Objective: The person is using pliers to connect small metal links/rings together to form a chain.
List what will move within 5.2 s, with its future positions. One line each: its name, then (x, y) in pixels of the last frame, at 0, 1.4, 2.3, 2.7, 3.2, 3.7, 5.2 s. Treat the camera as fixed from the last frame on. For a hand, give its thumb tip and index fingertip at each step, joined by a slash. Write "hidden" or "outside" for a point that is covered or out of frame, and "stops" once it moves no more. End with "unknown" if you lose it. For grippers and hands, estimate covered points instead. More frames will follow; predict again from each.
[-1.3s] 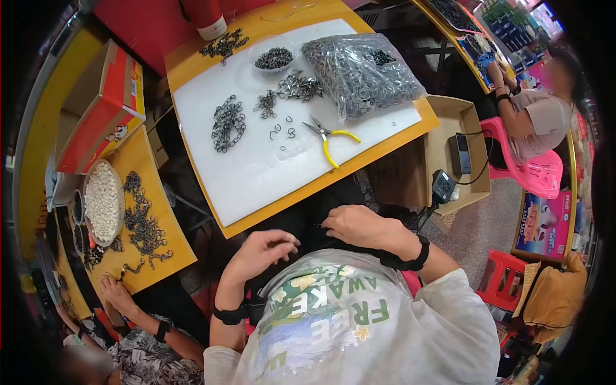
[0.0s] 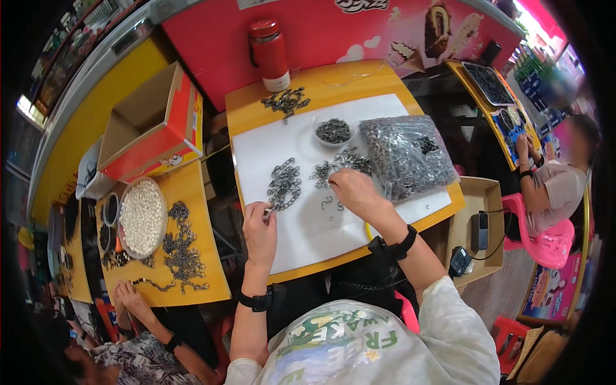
short dark metal chain with clasp: (268, 212) (293, 203) (317, 248) (304, 254) (300, 250) (312, 248) (308, 245)
left hand: (273, 212)/(268, 205) (296, 207)/(294, 206) (316, 252)/(316, 246) (299, 250)/(300, 247) (295, 249)/(298, 247) (307, 245)/(309, 246) (301, 241)/(305, 241)
right hand: (334, 183)/(333, 181) (354, 226)/(354, 221) (325, 249)/(327, 244) (340, 186)/(341, 183) (333, 187)/(335, 183) (334, 185)/(335, 180) (320, 224)/(316, 220)

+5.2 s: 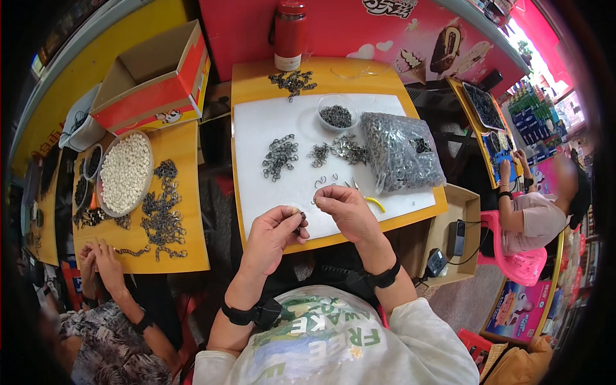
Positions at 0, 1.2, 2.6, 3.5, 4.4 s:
right hand: (317, 199)/(312, 196) (306, 220)/(305, 216) (349, 156)/(349, 153) (323, 208)/(322, 210) (310, 219)/(304, 224)

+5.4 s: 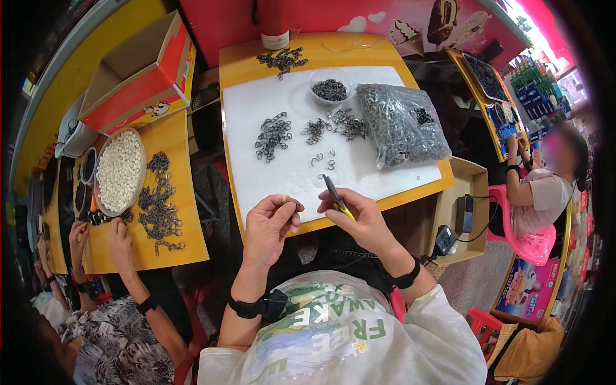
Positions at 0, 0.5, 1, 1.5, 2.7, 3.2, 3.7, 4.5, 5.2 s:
yellow-handled pliers: (336, 198) (323, 199) (324, 197) (327, 216) (324, 215) (324, 200) (330, 206) (326, 218) (265, 210)
short dark metal chain with clasp: (297, 206) (304, 209) (304, 208) (299, 210) (301, 209) (306, 212) (298, 209) (298, 207) (250, 230)
left hand: (288, 202)/(290, 200) (298, 210)/(300, 206) (300, 210)/(302, 205) (291, 213)/(293, 205) (291, 208)/(296, 204) (302, 215)/(303, 211) (290, 208)/(294, 206) (296, 210)/(298, 205) (244, 245)/(246, 234)
right hand: (331, 212)/(318, 201) (310, 209)/(310, 189) (310, 210)/(309, 192) (331, 222)/(315, 200) (324, 226)/(313, 214) (312, 212)/(311, 195) (324, 215)/(321, 199) (327, 224)/(320, 210) (260, 226)/(258, 217)

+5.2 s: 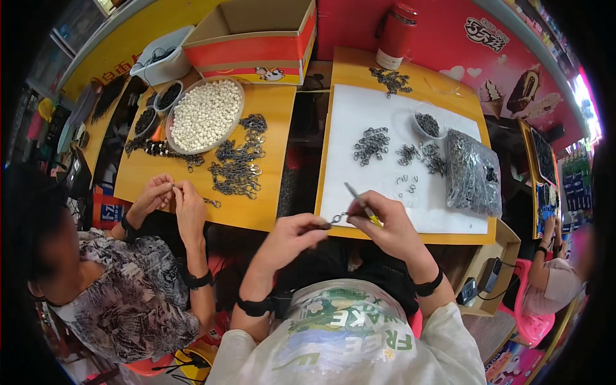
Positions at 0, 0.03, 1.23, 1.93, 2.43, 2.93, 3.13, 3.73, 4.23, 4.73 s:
yellow-handled pliers: (363, 205) (353, 204) (440, 203) (463, 201) stops
short dark metal chain with clasp: (337, 218) (330, 217) (346, 155) (335, 176) (351, 171) (360, 173) stops
short dark metal chain with clasp: hidden hidden hidden hidden hidden (353, 192) (362, 196) (373, 200) (376, 209) (375, 204)
left hand: (320, 230)/(324, 221) (312, 230)/(316, 221) (350, 158)/(350, 150) (327, 178)/(322, 172) (349, 175)/(348, 168) (348, 187)/(348, 183) (355, 197)/(356, 192) (369, 201)/(371, 198) (370, 205)/(372, 205) (373, 209)/(373, 204)
right hand: (350, 218)/(351, 209) (345, 216)/(345, 207) (413, 209)/(424, 190) (408, 206)/(418, 188) (401, 206)/(407, 191) (373, 187)/(370, 178) (371, 198)/(368, 192) (380, 198)/(376, 197) (383, 205)/(381, 205) (386, 203)/(384, 199)

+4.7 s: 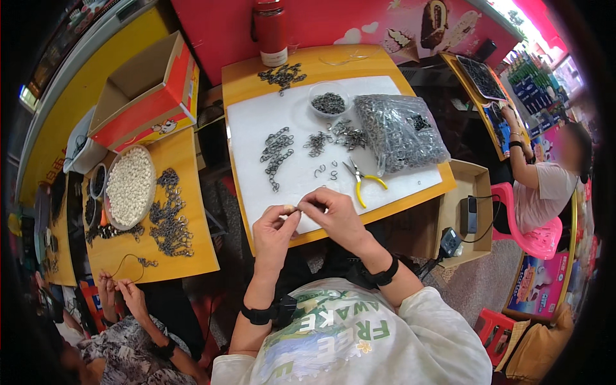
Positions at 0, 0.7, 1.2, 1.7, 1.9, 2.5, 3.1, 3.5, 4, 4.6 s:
short dark metal chain with clasp: (296, 208) (286, 214) (286, 211) (304, 205) (309, 209) (311, 208) (293, 215) (292, 218) (303, 214) (305, 222)
left hand: (296, 213)/(296, 208) (285, 213)/(285, 215) (283, 210)/(284, 212) (301, 206)/(302, 207) (304, 209)/(304, 210) (306, 212)/(306, 207) (290, 214)/(290, 212) (288, 217)/(289, 216) (292, 216)/(291, 212) (296, 217)/(297, 217)
right hand: (303, 203)/(303, 199) (328, 152)/(329, 150) (327, 161)/(331, 158) (318, 199)/(319, 195) (318, 208)/(319, 203) (314, 208)/(314, 203) (356, 148)/(353, 147) (342, 142)/(342, 139) (310, 215)/(309, 215) (311, 221)/(307, 228)

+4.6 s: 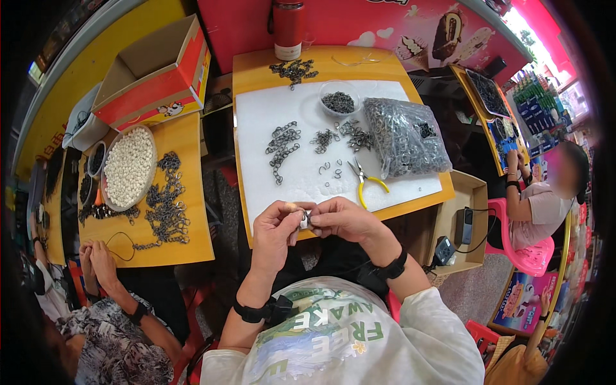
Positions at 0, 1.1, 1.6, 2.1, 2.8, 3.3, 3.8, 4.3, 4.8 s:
yellow-handled pliers: (364, 179) (339, 215) (336, 221) (337, 222) (334, 203) (332, 205) (329, 222) (330, 225) (319, 205)
right hand: (312, 217)/(308, 223) (341, 226)/(335, 209) (341, 230)/(333, 213) (333, 231)/(333, 218) (323, 214)/(321, 200) (325, 215)/(324, 201) (329, 232)/(325, 217) (324, 233)/(325, 223) (312, 214)/(314, 199)

